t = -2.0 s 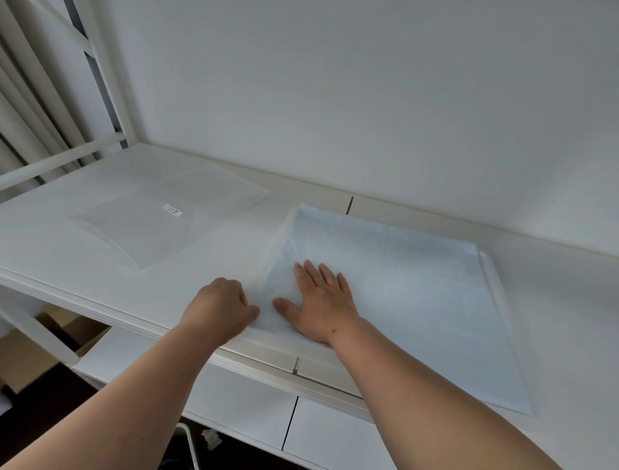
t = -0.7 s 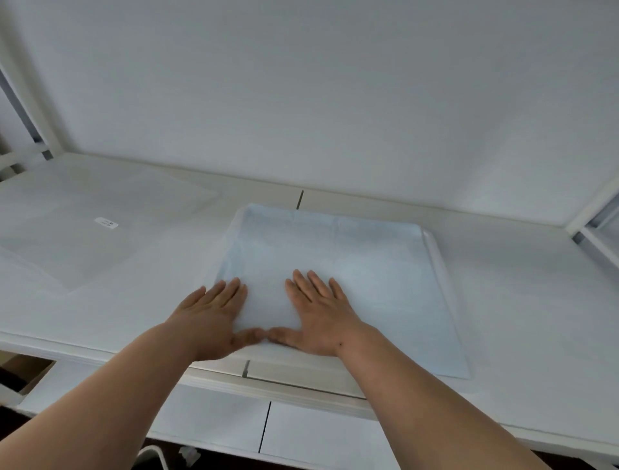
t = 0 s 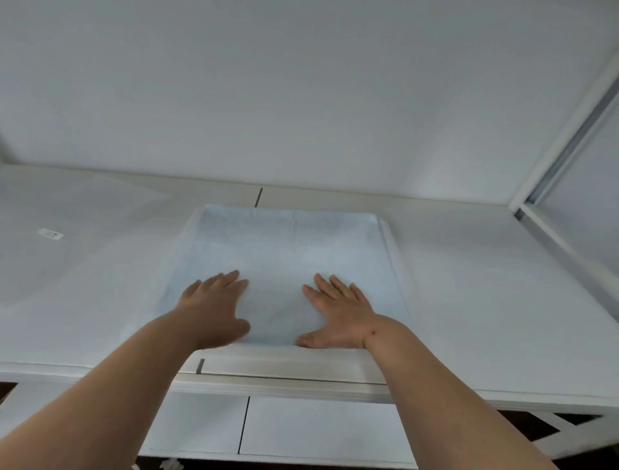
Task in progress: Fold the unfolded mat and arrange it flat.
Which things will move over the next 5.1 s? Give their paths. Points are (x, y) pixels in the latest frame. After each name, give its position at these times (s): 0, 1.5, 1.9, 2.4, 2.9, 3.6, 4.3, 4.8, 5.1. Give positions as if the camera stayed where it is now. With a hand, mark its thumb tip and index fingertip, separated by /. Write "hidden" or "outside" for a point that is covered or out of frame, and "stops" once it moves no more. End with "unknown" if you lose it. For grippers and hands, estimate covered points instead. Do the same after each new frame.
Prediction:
left hand: (250, 320)/(249, 272) (344, 342)/(320, 285) (343, 346)/(326, 280) (326, 303)/(328, 278) (326, 308)/(319, 258) (315, 273)/(310, 238) (307, 259)/(292, 222) (268, 243)/(244, 218) (265, 245)/(235, 214)
right hand: (298, 340)/(304, 283) (389, 344)/(360, 289) (345, 301)/(359, 271) (337, 281)/(344, 263) (333, 263)/(341, 247) (332, 245)/(356, 239) (325, 238)/(339, 222) (333, 236)/(358, 221) (333, 236)/(362, 221)

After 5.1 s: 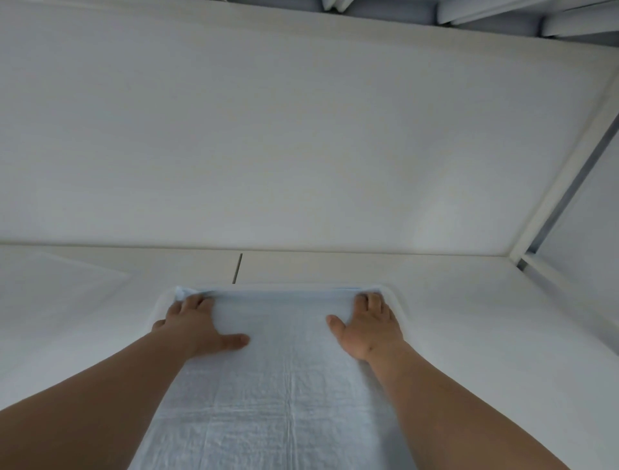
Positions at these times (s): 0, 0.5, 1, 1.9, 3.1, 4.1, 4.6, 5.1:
light blue mat with white border: (278, 376) (276, 378) (275, 379) (277, 382) (282, 389) (281, 372) (284, 374) (284, 377)
left hand: (249, 336)/(210, 292) (247, 333)/(210, 306) (246, 355)/(214, 312) (250, 386)/(233, 338) (262, 459)/(222, 384) (291, 465)/(252, 376) outside/(217, 381) outside/(216, 384)
right hand: (330, 315)/(361, 290) (339, 317)/(352, 304) (335, 331)/(367, 306) (331, 368)/(354, 331) (331, 453)/(345, 371) outside/(310, 377) outside/(338, 372) outside/(357, 374)

